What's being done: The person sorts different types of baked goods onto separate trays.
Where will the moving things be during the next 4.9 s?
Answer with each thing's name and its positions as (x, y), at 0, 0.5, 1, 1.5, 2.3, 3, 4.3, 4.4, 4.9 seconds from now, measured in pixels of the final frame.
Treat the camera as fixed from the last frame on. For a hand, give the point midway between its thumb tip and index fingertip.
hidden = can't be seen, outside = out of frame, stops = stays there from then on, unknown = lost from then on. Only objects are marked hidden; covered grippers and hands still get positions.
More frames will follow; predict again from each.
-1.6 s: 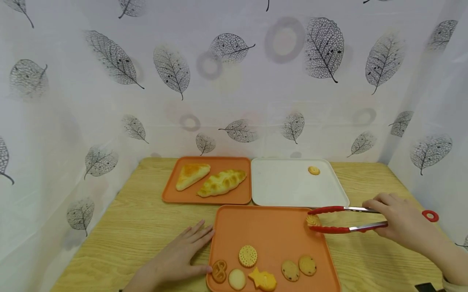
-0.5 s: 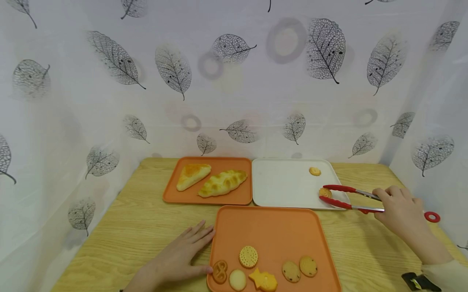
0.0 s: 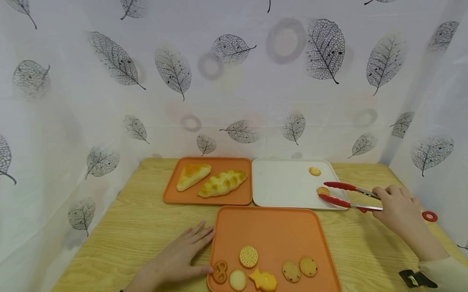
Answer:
red-tipped metal tongs: (369, 200) (372, 205) (370, 226) (360, 247) (357, 253) (351, 238) (341, 187) (341, 185) (335, 175)
chocolate chip cookie: (308, 266) (308, 266) (308, 266) (308, 266) (308, 266) (302, 247) (301, 190) (300, 187) (299, 177)
right hand: (375, 204) (379, 210) (374, 229) (363, 248) (360, 254) (355, 239) (346, 188) (345, 186) (340, 176)

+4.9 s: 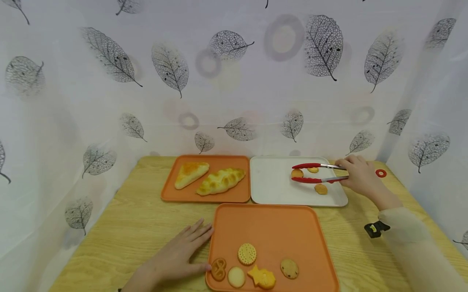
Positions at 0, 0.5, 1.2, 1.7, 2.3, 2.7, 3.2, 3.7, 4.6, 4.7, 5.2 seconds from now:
red-tipped metal tongs: (333, 173) (330, 167) (328, 167) (333, 170) (342, 193) (342, 216) (338, 241) (335, 252) (333, 239) (332, 235) (337, 211)
chocolate chip cookie: (290, 268) (290, 268) (290, 268) (290, 268) (290, 268) (290, 268) (290, 268) (290, 268) (287, 253) (287, 248) (290, 220)
right hand: (338, 174) (334, 168) (332, 167) (337, 172) (346, 195) (346, 218) (341, 242) (340, 251) (337, 239) (338, 236) (342, 212)

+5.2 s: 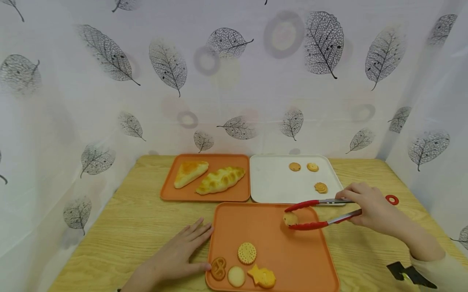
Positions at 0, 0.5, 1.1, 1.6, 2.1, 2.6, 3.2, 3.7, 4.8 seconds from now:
red-tipped metal tongs: (337, 210) (339, 191) (342, 184) (341, 183) (341, 185) (339, 186) (317, 199) (296, 221) (284, 230)
chocolate chip cookie: (290, 219) (295, 197) (299, 185) stops
right hand: (342, 212) (345, 193) (346, 186) (345, 185) (346, 186) (342, 187) (321, 200) (304, 216) (292, 225)

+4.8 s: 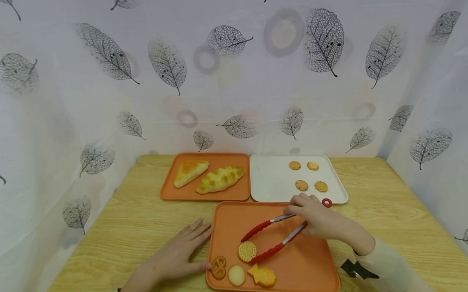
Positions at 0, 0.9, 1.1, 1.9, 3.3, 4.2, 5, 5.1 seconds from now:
red-tipped metal tongs: (284, 229) (303, 205) (309, 197) (320, 170) (312, 164) (312, 167) (313, 204) (312, 206)
round dotted cracker: (247, 251) (261, 218) (265, 207) (277, 172) (277, 165) stops
right hand: (293, 224) (310, 203) (314, 196) (324, 170) (316, 165) (317, 168) (317, 206) (317, 207)

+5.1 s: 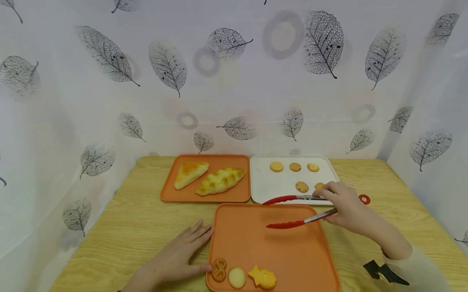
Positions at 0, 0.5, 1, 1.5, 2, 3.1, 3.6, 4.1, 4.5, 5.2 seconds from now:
red-tipped metal tongs: (312, 208) (309, 239) (308, 253) (308, 253) (302, 249) (301, 242) (310, 222) (321, 197) (324, 183) (319, 181)
fish-shaped cookie: (263, 278) (263, 278) (264, 276) (262, 273) (258, 266) (260, 260) (266, 234) (276, 202) (280, 185) (280, 182)
right hand: (317, 209) (317, 236) (318, 249) (318, 249) (313, 245) (310, 240) (317, 222) (327, 198) (331, 186) (325, 184)

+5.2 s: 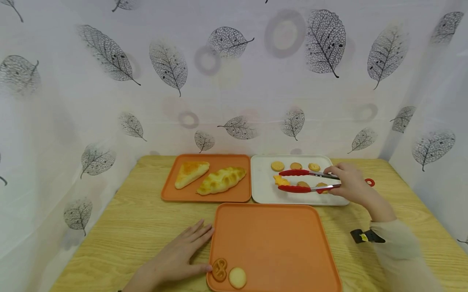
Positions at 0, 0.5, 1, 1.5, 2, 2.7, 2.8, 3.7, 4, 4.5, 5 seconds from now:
red-tipped metal tongs: (320, 181) (318, 184) (319, 184) (320, 184) (302, 194) (276, 228) (273, 233) (270, 244) (270, 244) (279, 231) (297, 209)
plain pale round cookie: (238, 277) (238, 277) (238, 277) (238, 277) (238, 277) (238, 277) (238, 277) (238, 277) (237, 278) (241, 258) (253, 225)
right hand: (326, 184) (323, 185) (324, 186) (325, 187) (306, 195) (285, 223) (283, 226) (281, 235) (281, 235) (289, 225) (304, 206)

